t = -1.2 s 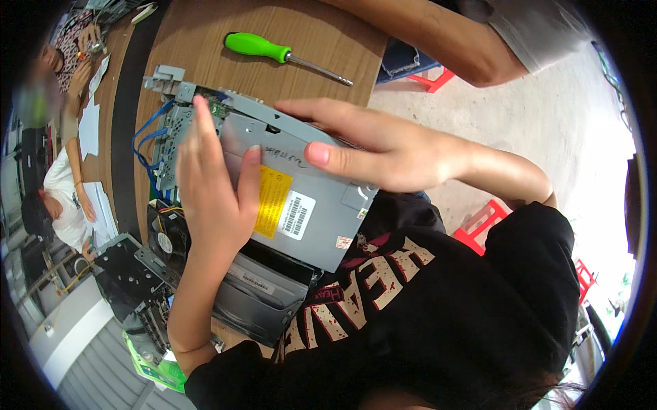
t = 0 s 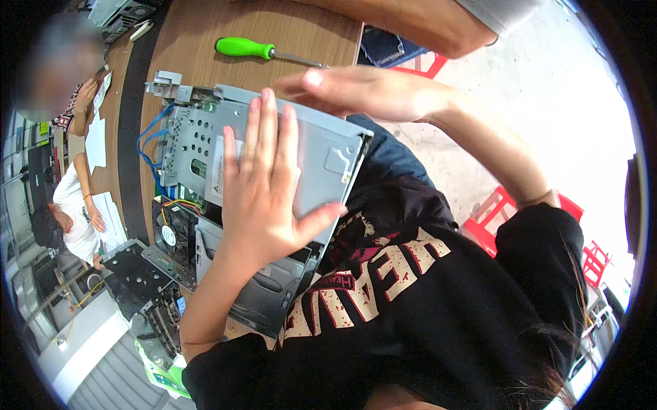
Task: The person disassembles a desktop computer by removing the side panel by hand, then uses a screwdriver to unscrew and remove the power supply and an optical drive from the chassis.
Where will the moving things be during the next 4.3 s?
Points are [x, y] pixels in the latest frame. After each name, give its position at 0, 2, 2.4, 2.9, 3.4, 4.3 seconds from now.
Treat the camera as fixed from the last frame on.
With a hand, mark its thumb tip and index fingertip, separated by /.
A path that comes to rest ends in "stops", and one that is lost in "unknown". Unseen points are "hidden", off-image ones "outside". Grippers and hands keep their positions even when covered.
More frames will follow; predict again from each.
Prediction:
green-handled screwdriver: [270, 52] [487, 90] [503, 93] [488, 91] [485, 74] [442, 86]
left hand: [341, 205]/[293, 110] [338, 260]/[312, 185] unknown
right hand: [312, 80]/[292, 74] [581, 86]/[531, 80] [594, 112]/[568, 129] [598, 85]/[571, 92] [591, 68]/[564, 77] [582, 58]/[556, 66]

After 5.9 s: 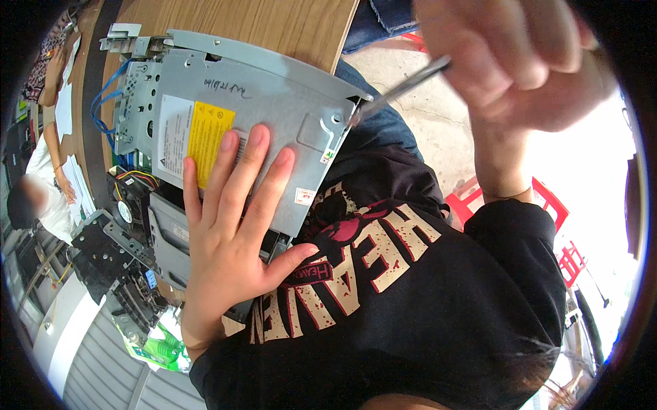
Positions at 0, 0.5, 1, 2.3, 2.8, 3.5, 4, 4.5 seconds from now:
green-handled screwdriver: [450, 61] [457, 60] hidden [545, 40] [507, 56] [339, 1] outside outside
open desktop computer chassis: hidden hidden hidden hidden [207, 162] [204, 183] [169, 209] [277, 177]

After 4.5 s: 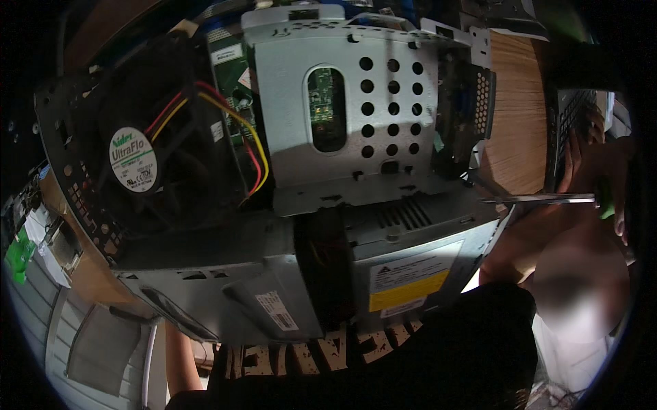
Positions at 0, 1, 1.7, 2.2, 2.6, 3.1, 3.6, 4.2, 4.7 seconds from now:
green-handled screwdriver: [593, 198] [475, 252] [557, 139] [543, 244] [535, 265] [489, 239] [497, 257] [489, 282] [489, 239]
open desktop computer chassis: [282, 179] [261, 171] [259, 178] [257, 191] [254, 192] [247, 188] [249, 190] [243, 192] [237, 177]
left hand: [142, 280]/[131, 262] [165, 254]/[137, 240] [150, 258]/[129, 243] [154, 288]/[141, 272] [364, 223]/[388, 203] [353, 203]/[371, 184] [355, 202]/[369, 183] [340, 210]/[360, 186] [316, 225]/[317, 192]

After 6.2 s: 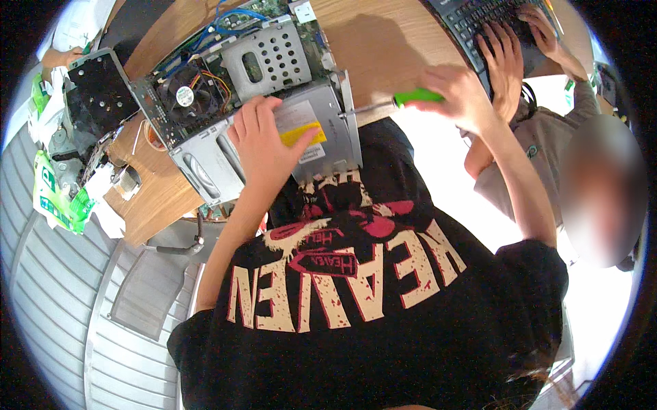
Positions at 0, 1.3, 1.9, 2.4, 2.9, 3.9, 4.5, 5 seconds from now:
green-handled screwdriver: [403, 99] [357, 93] [407, 70] [432, 71] [459, 88] [431, 87] [396, 82] [406, 81]
open desktop computer chassis: [250, 102] [246, 104] [261, 98] [264, 98] [269, 99] [260, 101] [247, 108] [247, 102]
left hand: [312, 129]/[277, 102] [308, 106]/[303, 70] [296, 117]/[291, 92] [289, 121]/[294, 102] [294, 114]/[294, 115] [307, 108]/[305, 107] [307, 98]/[308, 86] [315, 91]/[312, 82]
right hand: [417, 105]/[426, 88] [362, 99]/[357, 84] [407, 88]/[389, 82] [417, 53]/[410, 63] [468, 71]/[436, 85] [413, 60]/[409, 86] [397, 51]/[395, 83] [392, 53]/[394, 76]

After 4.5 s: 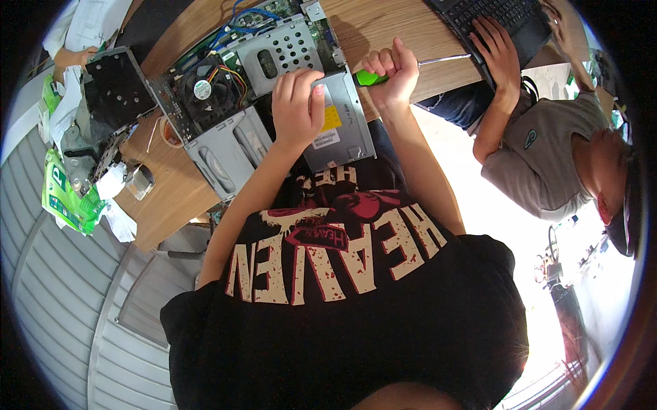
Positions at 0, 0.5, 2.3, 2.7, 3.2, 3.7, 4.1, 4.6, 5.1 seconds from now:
green-handled screwdriver: [400, 68] [409, 64] [399, 134] [437, 125] [407, 127] [377, 114] [382, 121] [397, 129] [336, 82]
open desktop computer chassis: [262, 98] [262, 95] [261, 99] [262, 102] [260, 99] [260, 98] [258, 98] [256, 104] [237, 102]
left hand: [319, 85]/[319, 75] [326, 80]/[323, 72] [310, 162]/[307, 134] [306, 166]/[303, 134] [233, 171]/[221, 154] [238, 157]/[202, 147] [235, 161]/[207, 151] [250, 170]/[213, 159] [245, 176]/[206, 163]
right hand: [398, 39]/[399, 69] [393, 40]/[398, 61] [421, 109]/[421, 130] [427, 104]/[426, 121] [382, 121]/[386, 121] [353, 125]/[364, 107] [354, 128]/[366, 120] [369, 139]/[398, 121] [345, 96]/[346, 77]

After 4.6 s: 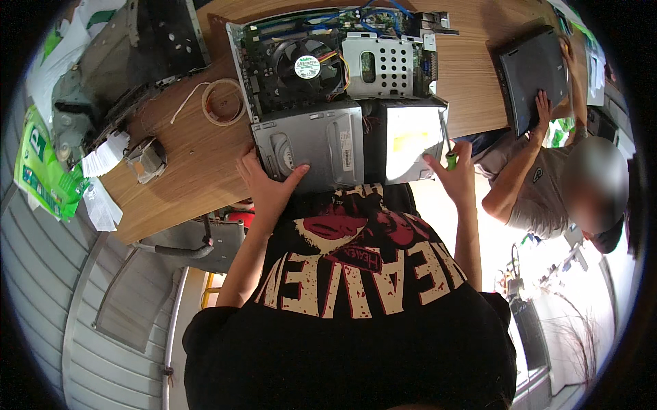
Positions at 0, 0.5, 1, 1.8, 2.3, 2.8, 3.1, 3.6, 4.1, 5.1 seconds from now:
green-handled screwdriver: [450, 155] [436, 109] [422, 87] [457, 61] [492, 132] [455, 175] [450, 159] [420, 146] [426, 175] [450, 122]
open desktop computer chassis: [341, 100] [341, 95] [345, 81] [343, 86] [358, 91] [354, 90] [357, 91] [363, 91] [351, 88] [356, 88]
left hand: [304, 168]/[257, 148] [293, 173]/[245, 151] [297, 154]/[249, 131] [269, 131]/[247, 122] [387, 120]/[387, 93] [406, 133]/[411, 94] [398, 130]/[406, 93] [410, 151]/[412, 95] [393, 129]/[401, 94] [427, 104]/[434, 80]
right hand: [426, 158]/[449, 147] [445, 125]/[444, 108] [429, 102]/[438, 77] [501, 67]/[483, 52] [515, 117]/[503, 109] [417, 217]/[429, 210] [401, 193]/[413, 187] [369, 184]/[378, 172] [408, 175]/[411, 166] [433, 104]/[432, 96]

